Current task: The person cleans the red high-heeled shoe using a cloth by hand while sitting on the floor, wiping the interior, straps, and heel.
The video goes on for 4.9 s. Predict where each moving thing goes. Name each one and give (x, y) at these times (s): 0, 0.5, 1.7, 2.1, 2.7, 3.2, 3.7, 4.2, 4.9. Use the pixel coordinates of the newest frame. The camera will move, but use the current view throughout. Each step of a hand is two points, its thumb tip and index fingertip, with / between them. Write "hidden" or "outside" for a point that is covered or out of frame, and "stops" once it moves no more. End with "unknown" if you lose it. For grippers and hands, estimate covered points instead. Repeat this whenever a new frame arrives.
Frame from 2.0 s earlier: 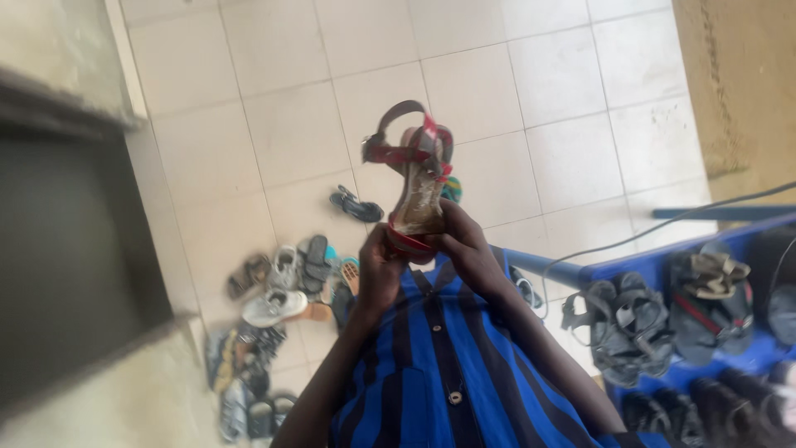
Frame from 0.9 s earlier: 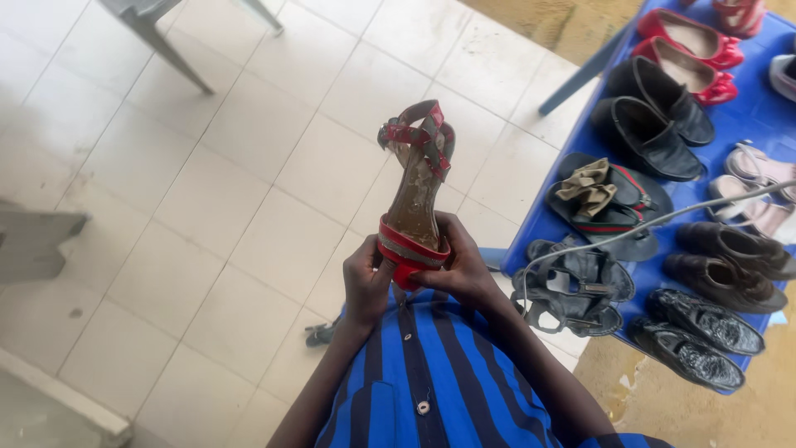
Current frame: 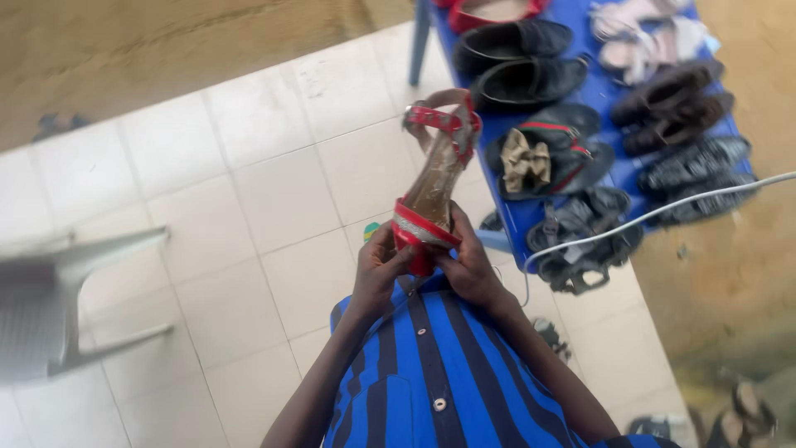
red high-heeled sandal: (435, 183) (477, 105) outside outside outside outside outside stops
beige cloth: (525, 162) (525, 162) (483, 80) (497, 83) (490, 3) outside outside outside (495, 14)
left hand: (413, 249)/(411, 221) (448, 146)/(457, 119) outside outside outside outside outside outside outside
right hand: (428, 250)/(438, 197) (452, 159)/(483, 123) (510, 57)/(537, 25) (556, 34)/(562, 31) outside outside outside outside outside

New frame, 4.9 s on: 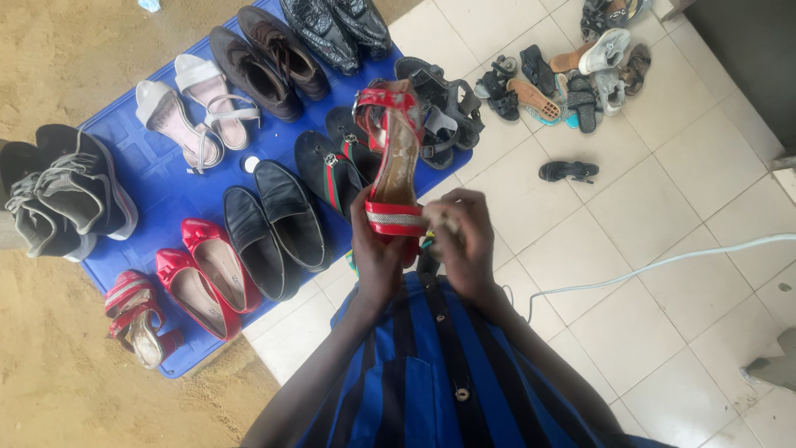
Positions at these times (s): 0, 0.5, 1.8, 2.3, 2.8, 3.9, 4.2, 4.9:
red high-heeled sandal: (396, 168) (404, 167) (428, 159) (442, 163) (442, 162) (547, 242) (545, 244) (528, 225)
beige cloth: (443, 223) (439, 232) (427, 238) (441, 227) (447, 221) (520, 267) (532, 271) (525, 259)
left hand: (413, 227)/(374, 188) (411, 221)/(386, 186) (415, 217)/(398, 184) (413, 212)/(406, 188) (416, 211)/(409, 183) (501, 251)/(515, 235) (501, 250)/(512, 236) (487, 237)/(494, 223)
right hand: (433, 221)/(428, 210) (432, 229)/(424, 213) (415, 254)/(407, 240) (428, 225)/(424, 209) (430, 221)/(426, 208) (498, 273)/(506, 261) (518, 269)/(537, 255) (512, 252)/(523, 244)

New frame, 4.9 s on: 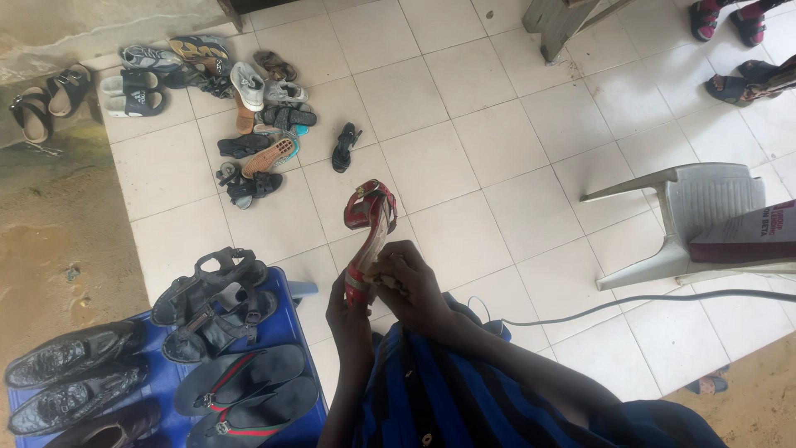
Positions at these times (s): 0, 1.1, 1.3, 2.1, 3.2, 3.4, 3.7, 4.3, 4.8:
red high-heeled sandal: (371, 239) (359, 253) (381, 258) (509, 296) (469, 295) (460, 292) (427, 322) (358, 364) (359, 333)
beige cloth: (386, 277) (368, 312) (397, 310) (534, 353) (495, 361) (480, 358) (446, 371) (383, 358) (384, 327)
left hand: (362, 285)/(356, 267) (356, 305)/(350, 287) (374, 302)/(364, 284) (486, 342)/(477, 324) (453, 348)/(436, 327) (446, 349)/(426, 325) (414, 374)/(395, 355) (351, 404)/(337, 380) (358, 352)/(342, 352)
right hand: (375, 286)/(370, 274) (368, 328)/(360, 323) (393, 317)/(386, 307) (522, 355)/(523, 340) (473, 358)/(476, 346) (461, 356)/(461, 352) (432, 366)/(436, 361) (371, 360)/(359, 354) (378, 332)/(364, 338)

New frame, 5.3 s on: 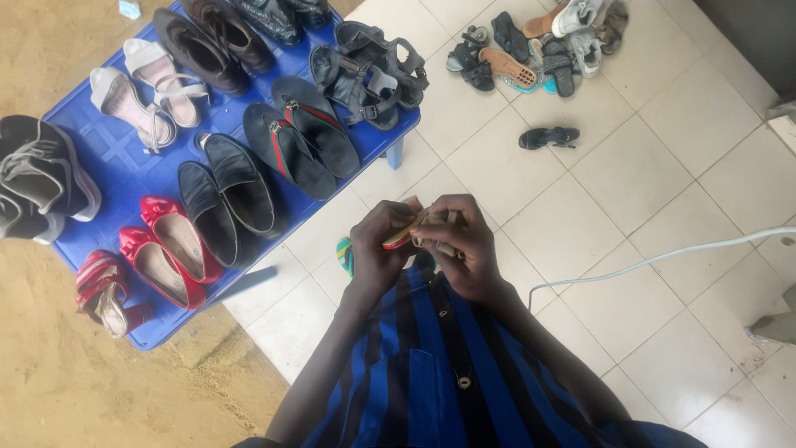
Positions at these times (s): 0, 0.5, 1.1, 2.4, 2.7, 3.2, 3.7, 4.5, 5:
red high-heeled sandal: (405, 228) (420, 226) (424, 221) (388, 203) (395, 185) (404, 165) (400, 140) (387, 169) (378, 166)
beige cloth: (440, 233) (462, 228) (465, 237) (418, 222) (421, 222) (432, 226) (426, 214) (438, 212) (449, 224)
left hand: (426, 237)/(411, 217) (435, 234)/(431, 215) (433, 235)/(434, 201) (391, 236)/(399, 193) (399, 224)/(399, 182) (401, 222)/(384, 209) (391, 220)/(373, 214) (399, 192)/(392, 188) (402, 189)/(377, 154)
right hand: (425, 242)/(416, 234) (446, 219)/(438, 207) (456, 219)/(447, 207) (401, 209)/(403, 199) (402, 210)/(406, 201) (413, 214)/(414, 203) (406, 208)/(425, 192) (418, 208)/(429, 196) (427, 219)/(451, 202)

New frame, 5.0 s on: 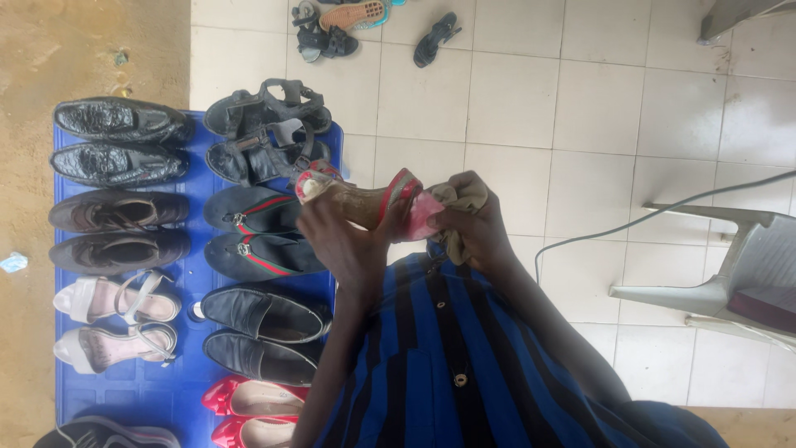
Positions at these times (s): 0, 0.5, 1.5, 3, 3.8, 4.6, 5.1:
red high-heeled sandal: (366, 204) (347, 203) (322, 195) (346, 198) (332, 217) (361, 242) (365, 240)
beige cloth: (460, 209) (442, 215) (426, 226) (442, 218) (464, 197) (415, 218) (425, 223)
left hand: (400, 209)/(359, 195) (362, 198)/(367, 177) (354, 200)/(356, 179) (399, 215)/(393, 190) (395, 221)/(383, 207) (400, 234)/(398, 223) (414, 235)/(409, 221)
right hand: (438, 218)/(448, 190) (422, 219)/(423, 200) (415, 240)/(413, 220) (419, 232)/(430, 211) (453, 187)/(459, 178) (407, 224)/(407, 211) (408, 213)/(403, 198)

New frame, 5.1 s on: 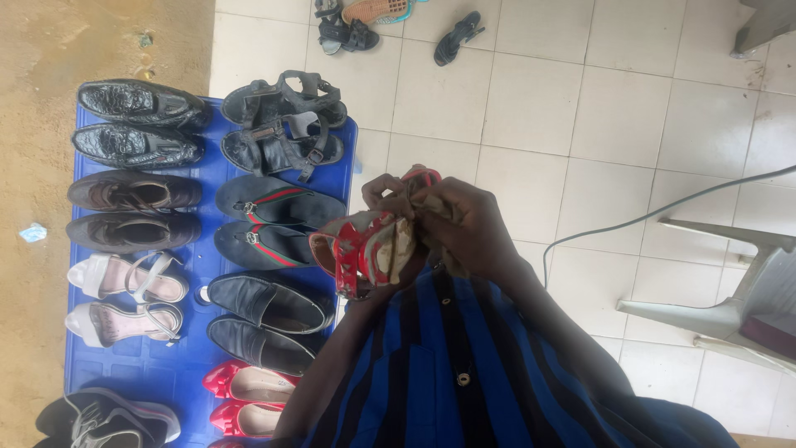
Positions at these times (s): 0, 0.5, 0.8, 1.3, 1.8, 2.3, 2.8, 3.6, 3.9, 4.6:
red high-heeled sandal: (376, 239) (374, 251) (360, 226) (349, 212) (351, 202) (363, 198) (358, 190) (362, 185) (363, 185) (371, 179)
beige cloth: (437, 224) (434, 210) (432, 223) (421, 229) (424, 217) (424, 232) (422, 227) stops
left hand: (425, 236)/(421, 221) (385, 234)/(397, 228) (407, 243)/(410, 239) (395, 234)/(407, 235) (384, 193)/(376, 178) (356, 190)/(383, 183) (352, 192)/(386, 185) (361, 183)/(376, 170) (348, 177)/(384, 171) (364, 177)/(383, 168)
right hand: (420, 213)/(416, 198) (423, 206)/(421, 189) (420, 236)/(416, 213) (411, 242)/(405, 218) (413, 237)/(418, 192) (412, 239)/(411, 220) (408, 239)/(411, 215) (414, 236)/(411, 217) (412, 228)/(412, 206) (402, 229)/(401, 206)

